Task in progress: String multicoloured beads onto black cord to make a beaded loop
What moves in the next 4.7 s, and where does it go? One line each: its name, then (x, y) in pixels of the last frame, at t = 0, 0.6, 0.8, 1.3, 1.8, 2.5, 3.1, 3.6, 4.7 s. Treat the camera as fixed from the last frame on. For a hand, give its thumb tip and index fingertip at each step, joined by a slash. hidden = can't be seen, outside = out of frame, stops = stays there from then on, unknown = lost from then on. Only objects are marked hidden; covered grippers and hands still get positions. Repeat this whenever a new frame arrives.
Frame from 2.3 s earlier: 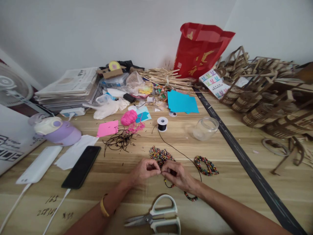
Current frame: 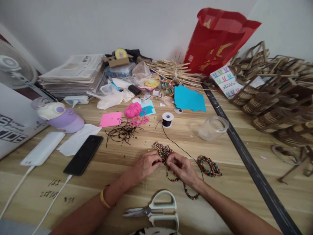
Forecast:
left hand: (160, 162)/(161, 164) (161, 165)/(161, 163) (162, 167)/(161, 164) stops

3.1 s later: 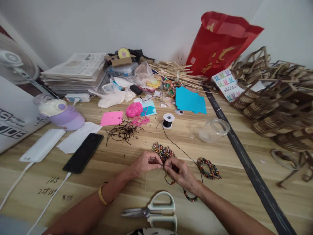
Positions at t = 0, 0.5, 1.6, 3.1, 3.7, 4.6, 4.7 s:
right hand: (165, 167)/(167, 172) (165, 167)/(167, 171) (165, 167)/(166, 172) (165, 167)/(166, 172) (164, 168)/(165, 171) (166, 175)/(165, 174) (166, 177)/(166, 177)

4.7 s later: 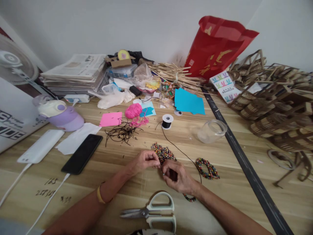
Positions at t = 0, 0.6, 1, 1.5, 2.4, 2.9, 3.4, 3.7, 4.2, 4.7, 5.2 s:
left hand: (161, 165)/(158, 165) (162, 171)/(159, 170) (163, 172)/(160, 170) (163, 172)/(160, 170) (159, 164)/(158, 164) (156, 161)/(158, 163) (156, 162)/(158, 164) (160, 166)/(159, 165) (161, 169)/(159, 166) stops
right hand: (165, 178)/(165, 177) (161, 173)/(162, 172) (162, 173)/(162, 173) (162, 171)/(163, 173) (164, 166)/(166, 170) (164, 166)/(166, 170) (164, 166)/(166, 170) (164, 166)/(166, 170) (164, 168)/(166, 172) stops

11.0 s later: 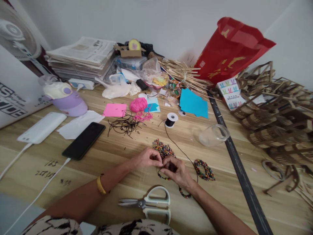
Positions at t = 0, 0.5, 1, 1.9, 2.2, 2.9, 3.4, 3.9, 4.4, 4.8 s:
left hand: (163, 166)/(161, 166) (162, 166)/(161, 166) (161, 166)/(160, 166) (154, 151)/(156, 152) (154, 154)/(156, 155) (161, 163)/(158, 161) (162, 165)/(161, 162) stops
right hand: (160, 171)/(163, 168) (162, 167)/(163, 169) (163, 166)/(164, 169) (164, 164)/(165, 168) stops

